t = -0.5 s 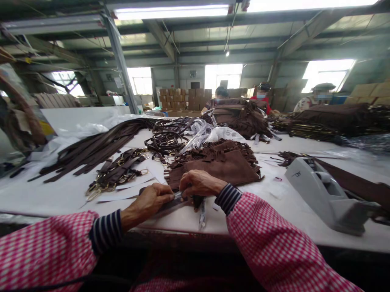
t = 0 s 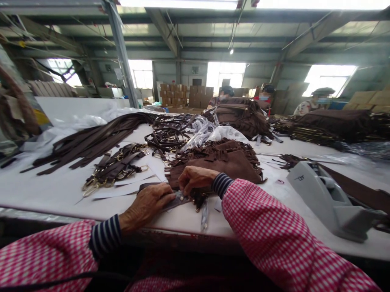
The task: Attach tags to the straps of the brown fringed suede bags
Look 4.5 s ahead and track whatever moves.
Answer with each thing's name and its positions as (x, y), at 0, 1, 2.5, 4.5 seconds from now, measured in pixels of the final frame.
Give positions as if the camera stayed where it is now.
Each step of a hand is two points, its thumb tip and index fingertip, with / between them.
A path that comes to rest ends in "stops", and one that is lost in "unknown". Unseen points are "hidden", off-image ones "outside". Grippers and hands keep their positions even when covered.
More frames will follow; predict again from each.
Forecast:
left hand: (174, 194)/(171, 200) (170, 207)/(173, 208) (187, 202)/(180, 209) unknown
right hand: (184, 197)/(185, 194) (187, 199)/(189, 200) (191, 203)/(191, 202) (309, 226)/(316, 238)

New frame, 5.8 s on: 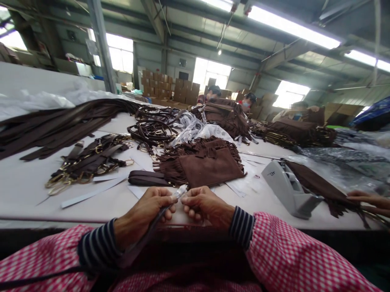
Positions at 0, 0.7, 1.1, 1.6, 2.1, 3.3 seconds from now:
long clear plastic sleeve: (162, 214) (157, 227) (161, 212) (168, 200) (166, 198) hidden
left hand: (183, 196)/(175, 204) (183, 196)/(178, 206) (179, 192)/(172, 204) (173, 196)/(167, 206) (171, 195)/(166, 207) (209, 187)/(208, 185)
right hand: (179, 200)/(185, 204) (177, 194)/(178, 202) (185, 194)/(182, 187) (183, 189)/(174, 185) (175, 187)/(172, 191) (248, 173)/(245, 174)

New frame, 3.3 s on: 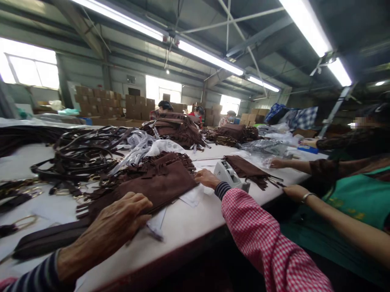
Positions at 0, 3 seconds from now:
brown fringed suede bag: (149, 188) (156, 147)
right hand: (198, 180)/(196, 182) (193, 140)/(196, 139)

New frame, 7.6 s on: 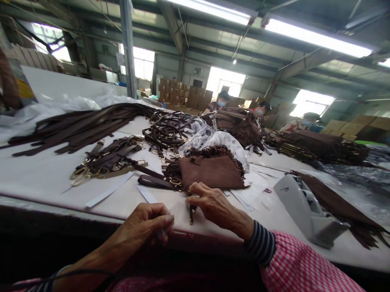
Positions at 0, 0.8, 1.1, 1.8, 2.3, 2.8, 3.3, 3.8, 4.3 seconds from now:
small clear plastic sleeve: (172, 221) (157, 197) (163, 194) (178, 193) (176, 201) (175, 201) (179, 193) stops
left hand: (177, 214)/(171, 229) (158, 199)/(151, 209) (162, 197)/(156, 206) (178, 188)/(174, 196) (189, 191)/(181, 197) (185, 191)/(183, 197) (184, 189)/(184, 193) (183, 190)/(180, 194) (182, 187)/(179, 193)
right hand: (201, 200)/(191, 205) (179, 195)/(181, 195) (179, 196)/(180, 196) (194, 191)/(184, 178) (191, 191)/(192, 187) (192, 191)/(194, 188) (187, 194)/(186, 192) (186, 195)/(185, 197) (181, 195)/(183, 196)

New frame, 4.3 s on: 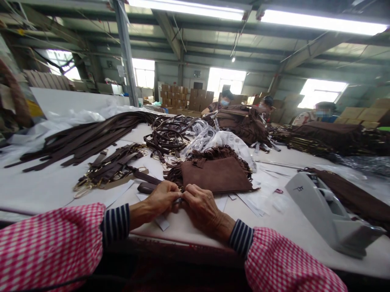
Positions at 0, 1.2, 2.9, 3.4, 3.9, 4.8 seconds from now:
right hand: (182, 202)/(185, 203) (181, 201)/(187, 204) (369, 219)/(368, 224) (388, 231)/outside (369, 252)/outside (179, 196)/(184, 203)

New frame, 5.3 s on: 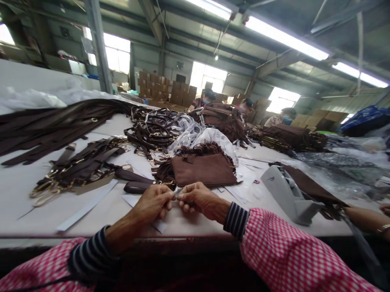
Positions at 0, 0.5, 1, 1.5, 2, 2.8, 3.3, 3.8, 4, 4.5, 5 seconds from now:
small clear plastic sleeve: (175, 195) (171, 196) (166, 195) (171, 185) (165, 195) (182, 207) (182, 207) (182, 207) (182, 207) (182, 207) hidden
long clear plastic sleeve: hidden hidden hidden hidden hidden hidden (250, 190) (253, 174) (230, 181) (153, 199) outside
left hand: (179, 192)/(174, 202) (178, 193)/(174, 202) (177, 191)/(172, 199) (168, 187)/(169, 193) (176, 185)/(172, 194) unknown
right hand: (176, 198)/(180, 200) (173, 193)/(177, 197) (173, 190)/(169, 186) (170, 190)/(162, 179) (173, 190)/(167, 188) (200, 191)/(195, 183) (251, 196)/(252, 195) (257, 179)/(256, 180) (237, 183)/(237, 188) (156, 182)/(162, 190) (140, 233)/(129, 224)

